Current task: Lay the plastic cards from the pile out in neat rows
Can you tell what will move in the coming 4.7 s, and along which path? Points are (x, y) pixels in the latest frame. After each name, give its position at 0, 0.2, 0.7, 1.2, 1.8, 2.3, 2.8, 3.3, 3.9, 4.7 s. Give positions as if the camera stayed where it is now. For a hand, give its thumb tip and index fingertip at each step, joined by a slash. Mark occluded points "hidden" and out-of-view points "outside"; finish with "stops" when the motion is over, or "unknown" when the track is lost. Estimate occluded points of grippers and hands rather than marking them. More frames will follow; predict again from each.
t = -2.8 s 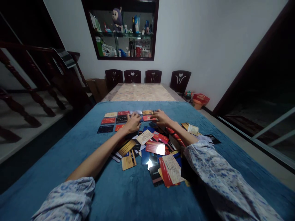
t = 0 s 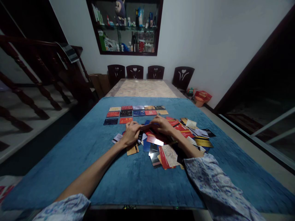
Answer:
cream card with text: (145, 127) (145, 127) (143, 126) (143, 127) (144, 127) (144, 127) (144, 128) (142, 128) (131, 121) (116, 110)
left hand: (139, 129)/(144, 128) (139, 128)/(143, 127) (137, 129)/(141, 123) (137, 131)/(140, 124) (139, 132)/(140, 124) (138, 133)/(140, 124) (138, 133)/(140, 125) (136, 133)/(139, 125) (125, 126)/(129, 119) (113, 115)/(115, 112)
right hand: (152, 126)/(149, 126) (153, 126)/(148, 125) (151, 126)/(147, 121) (152, 127)/(145, 122) (149, 131)/(146, 122) (149, 131)/(146, 123) (149, 132)/(146, 124) (147, 133)/(145, 125) (136, 126)/(137, 121) (122, 114)/(123, 111)

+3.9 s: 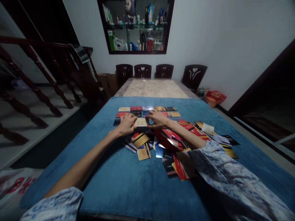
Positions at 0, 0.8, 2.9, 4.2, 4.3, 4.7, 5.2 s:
cream card with text: (141, 122) (125, 109) stops
left hand: (135, 127)/(139, 120) (122, 115)/(124, 112) (119, 110)/(122, 108) (129, 124)/(132, 125) (130, 126)/(133, 127) (138, 138)/(135, 138) (140, 145)/(138, 139)
right hand: (147, 127)/(147, 123) (132, 114)/(132, 111) (129, 110)/(130, 109) (144, 124)/(143, 126) (143, 126)/(142, 127) (145, 136)/(140, 132) (145, 141)/(139, 137)

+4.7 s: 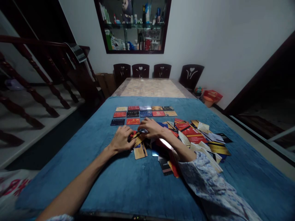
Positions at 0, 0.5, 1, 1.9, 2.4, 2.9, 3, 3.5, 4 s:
gold card with black stripe: (138, 139) (137, 140) (137, 139) (136, 129) (134, 128) (131, 127) stops
left hand: (135, 138)/(132, 138) (137, 144)/(135, 139) (136, 142)/(133, 141) (128, 131)/(131, 132) (129, 132)/(132, 133) (127, 132)/(132, 127) (127, 133)/(132, 127) (129, 131)/(130, 131) (126, 132)/(129, 127)
right hand: (142, 135)/(138, 131) (142, 141)/(136, 137) (143, 141)/(137, 135) (142, 131)/(142, 132) (139, 125)/(138, 124) (135, 127)/(134, 125) (134, 128)/(134, 127) (136, 128)/(135, 128) (141, 129)/(136, 126)

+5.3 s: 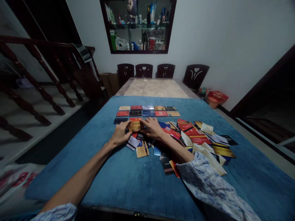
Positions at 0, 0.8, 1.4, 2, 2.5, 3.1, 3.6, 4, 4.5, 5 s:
gold card with black stripe: (135, 126) (137, 127) (144, 126) (156, 117) (160, 108) (160, 106) (160, 106) stops
left hand: (130, 132)/(132, 122) (132, 132)/(134, 125) (138, 130)/(141, 124) (150, 121)/(152, 117) (155, 112)/(156, 110) (156, 109)/(156, 108) (155, 109)/(155, 109) (155, 110)/(154, 110) (155, 108)/(155, 108) (154, 107)/(156, 108)
right hand: (142, 131)/(140, 120) (144, 132)/(142, 124) (150, 131)/(150, 125) (161, 123)/(161, 118) (166, 113)/(165, 111) (165, 110)/(164, 107) (164, 110)/(163, 108) stops

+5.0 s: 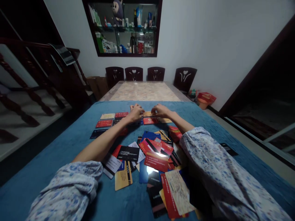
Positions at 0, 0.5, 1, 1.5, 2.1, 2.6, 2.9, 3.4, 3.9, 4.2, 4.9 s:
lavender card with black stripe: (112, 167) (112, 167) (112, 167) (112, 167) (108, 166) (105, 164) (104, 162) (105, 150) (111, 149) stops
left hand: (142, 114)/(145, 115) (133, 122)/(136, 124) (119, 136)/(124, 137) (107, 151)/(111, 152) (101, 172)/(111, 157) (98, 170)/(107, 159) (96, 169)/(101, 163) (97, 153)/(100, 154) (103, 152)/(112, 143) (104, 154)/(112, 143) (106, 157)/(112, 142)
right hand: (154, 115)/(152, 114) (146, 122)/(144, 123) (134, 134)/(133, 134) (121, 158)/(119, 154) (114, 174)/(113, 159) (112, 173)/(112, 161) (110, 169)/(111, 163) (114, 151)/(113, 150) (120, 146)/(116, 143) (122, 150)/(117, 142) (120, 156)/(119, 142)

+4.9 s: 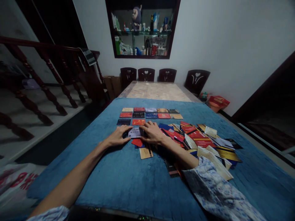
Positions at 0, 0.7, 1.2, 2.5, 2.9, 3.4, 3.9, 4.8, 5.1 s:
lavender card with black stripe: (135, 133) (137, 131) (143, 125) (151, 110) stops
left hand: (130, 138)/(134, 128) (132, 136)/(135, 128) (139, 130)/(141, 122) (148, 113)/(147, 111) (147, 112)/(147, 111) (146, 112)/(146, 112) (144, 113)/(146, 112) stops
right hand: (141, 138)/(139, 129) (142, 137)/(142, 127) (149, 131)/(148, 122) (157, 112)/(156, 109) (156, 111)/(154, 109) (156, 112)/(155, 111) (156, 112)/(155, 111) (156, 112)/(154, 111) (156, 112)/(154, 109)

